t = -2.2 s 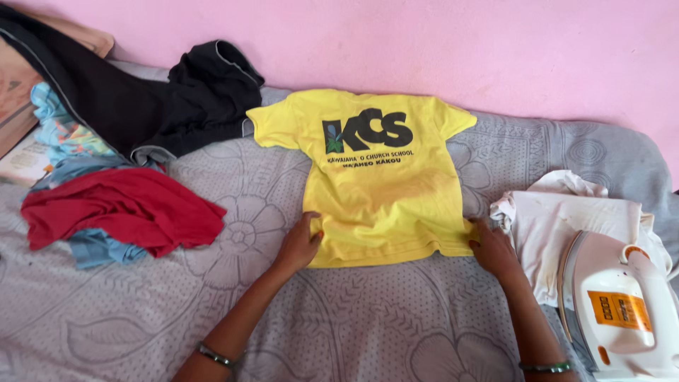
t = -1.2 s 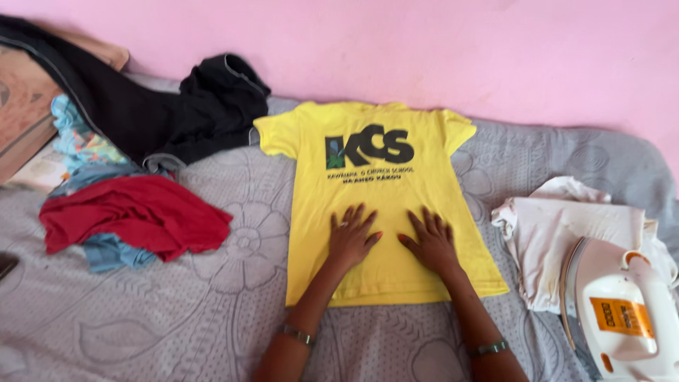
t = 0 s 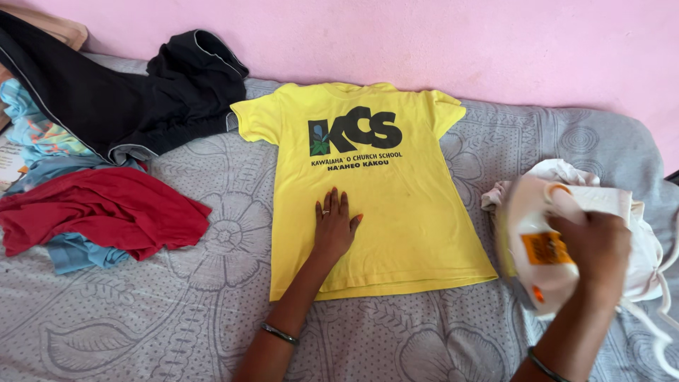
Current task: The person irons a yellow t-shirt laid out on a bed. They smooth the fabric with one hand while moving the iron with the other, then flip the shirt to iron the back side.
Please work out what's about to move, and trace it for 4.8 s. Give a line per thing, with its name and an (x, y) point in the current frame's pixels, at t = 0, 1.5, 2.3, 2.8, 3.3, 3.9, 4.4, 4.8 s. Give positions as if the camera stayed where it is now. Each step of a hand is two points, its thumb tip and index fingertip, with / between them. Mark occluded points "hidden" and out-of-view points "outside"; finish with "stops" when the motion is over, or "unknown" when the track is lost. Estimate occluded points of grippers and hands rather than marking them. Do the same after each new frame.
white and orange electric iron: (552, 246) (443, 220) (427, 171) (427, 227) (398, 168) (380, 210) (351, 172) (378, 247)
left hand: (361, 215)/(342, 193) (326, 201)/(312, 182) (282, 193)/(278, 178) (282, 185)/(281, 171) (271, 173)/(271, 162) (282, 181)/(277, 157) (279, 181)/(275, 157) (274, 181)/(277, 159)
right hand: (551, 220)/(574, 217) (439, 187)/(462, 186) (422, 145)/(445, 145) (422, 201)/(453, 202) (392, 147)/(416, 146) (380, 190)/(410, 187) (347, 156)/(367, 147) (376, 228)/(405, 222)

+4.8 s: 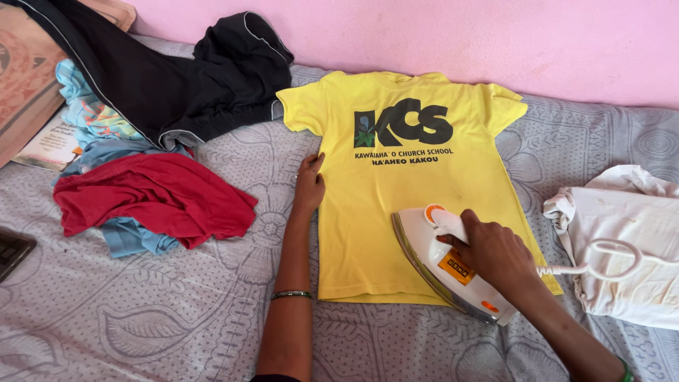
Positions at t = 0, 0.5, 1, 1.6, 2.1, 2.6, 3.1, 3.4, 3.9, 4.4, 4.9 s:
white and orange electric iron: (462, 262) (389, 169) (419, 248) (379, 185) (374, 199) (405, 239) (362, 176) (359, 171) (360, 196) (373, 235) (409, 282)
left hand: (318, 176)/(323, 154) (314, 178)/(319, 151) (315, 177)/(319, 151) (314, 176)/(318, 150) (300, 163)/(300, 150) (318, 170)/(322, 151) (309, 174)/(309, 148) (301, 168)/(301, 148) (294, 166)/(297, 151) (292, 175)/(299, 164) (312, 188)/(316, 177)
right hand: (438, 236)/(469, 231) (367, 144)/(392, 142) (398, 228)/(426, 219) (358, 159)/(383, 155) (351, 185)/(370, 171) (385, 213)/(415, 206) (341, 152)/(364, 145) (337, 152)/(357, 143) (336, 180)/(355, 166) (348, 221)/(369, 204) (386, 263)/(409, 246)

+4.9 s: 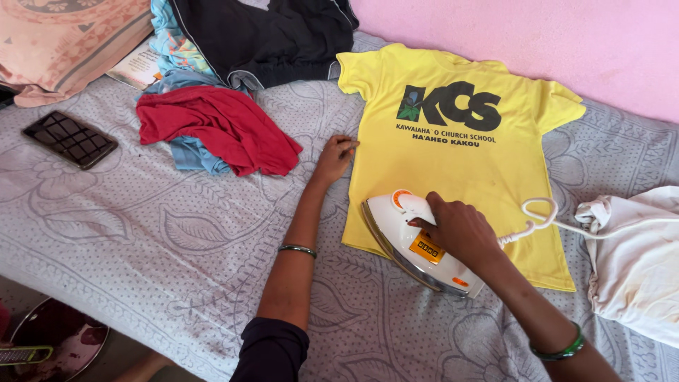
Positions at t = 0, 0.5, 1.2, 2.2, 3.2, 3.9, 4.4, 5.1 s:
white and orange electric iron: (428, 243) (391, 205) (409, 250) (421, 261) (443, 273) (440, 185) (494, 256) (482, 176)
left hand: (352, 152)/(357, 143) (328, 124)/(342, 130) (307, 126)/(330, 131) (320, 127)/(336, 132) (368, 145)/(359, 131) (373, 156)/(363, 136) (376, 157)/(364, 138) (389, 163)/(378, 142)
right hand: (410, 222)/(434, 212) (367, 190)/(386, 177) (392, 225)/(423, 221) (406, 236)/(434, 231) (433, 245)/(459, 242) (434, 155)/(458, 154) (482, 221)/(520, 233) (470, 142)/(502, 149)

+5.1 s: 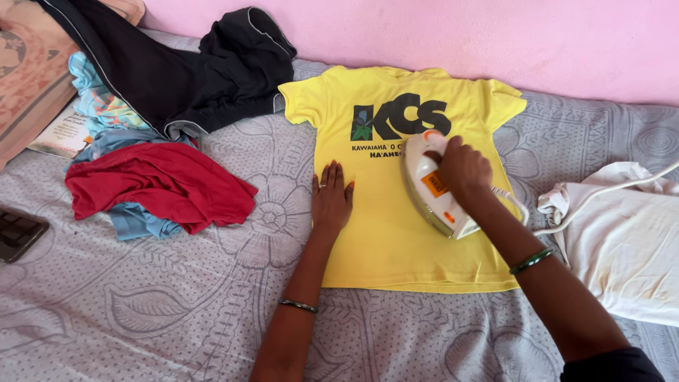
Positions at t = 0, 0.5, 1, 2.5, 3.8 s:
white and orange electric iron: (443, 185) (511, 207) (516, 223) (504, 271) (576, 319)
left hand: (350, 185)/(336, 165) (349, 185)/(333, 166) (330, 181)/(313, 170) (319, 179)/(309, 172) (313, 181)/(310, 174)
right hand: (425, 153)/(457, 154) (502, 172)/(536, 179) (505, 186)/(541, 197) (490, 244)/(521, 239) (562, 299)/(564, 282)

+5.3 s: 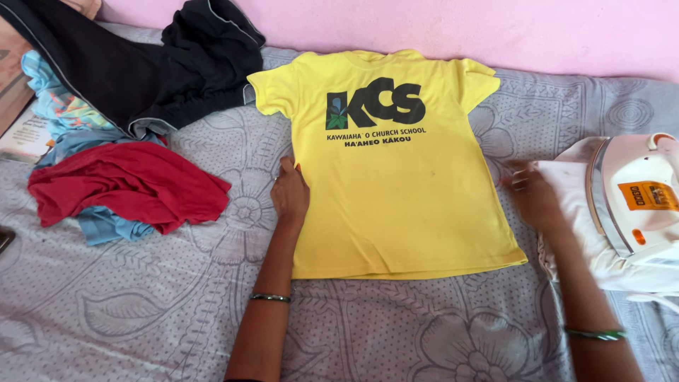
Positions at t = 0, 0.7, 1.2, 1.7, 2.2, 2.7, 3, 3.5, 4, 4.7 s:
yellow printed t-shirt: (383, 163) (394, 173) (411, 249) (395, 235) (389, 230) stops
left hand: (300, 167)/(288, 162) (305, 210)/(305, 198) (288, 290)/(287, 292) (279, 145)/(255, 139) (273, 133)/(271, 117) (247, 136)/(245, 121) (343, 150)/(336, 130) (285, 141)/(270, 123) (335, 157)/(323, 139) (331, 162)/(323, 142)
right hand: (505, 183)/(510, 166) (514, 217)/(510, 203) (570, 343)/(558, 333) (506, 145)/(507, 149) (488, 129)/(495, 113) (518, 130)/(528, 119) (422, 145)/(432, 125) (499, 127)/(510, 102) (501, 205)/(504, 199) (675, 194)/outside

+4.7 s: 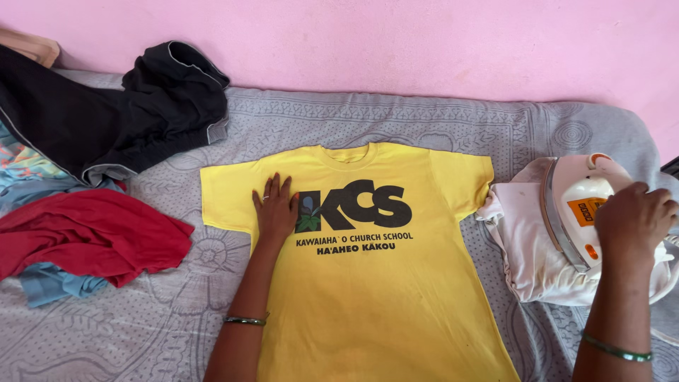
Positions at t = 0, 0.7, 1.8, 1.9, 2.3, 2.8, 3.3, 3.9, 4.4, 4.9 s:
white and orange electric iron: (594, 213) (570, 223) (415, 228) (410, 207) (402, 162) (428, 242) (406, 164) (418, 221) (429, 162) (448, 214)
left hand: (297, 196)/(288, 177) (293, 194)/(284, 176) (326, 195)/(315, 177) (330, 199)/(318, 180) (328, 199)/(316, 180) stops
right hand: (621, 204)/(644, 203) (593, 212)/(613, 212) (409, 200)/(432, 199) (406, 180)/(428, 179) (401, 140)/(416, 131) (419, 212)/(445, 214) (405, 134)/(426, 132) (424, 191)/(443, 194) (434, 133)/(451, 127) (456, 182)/(477, 184)

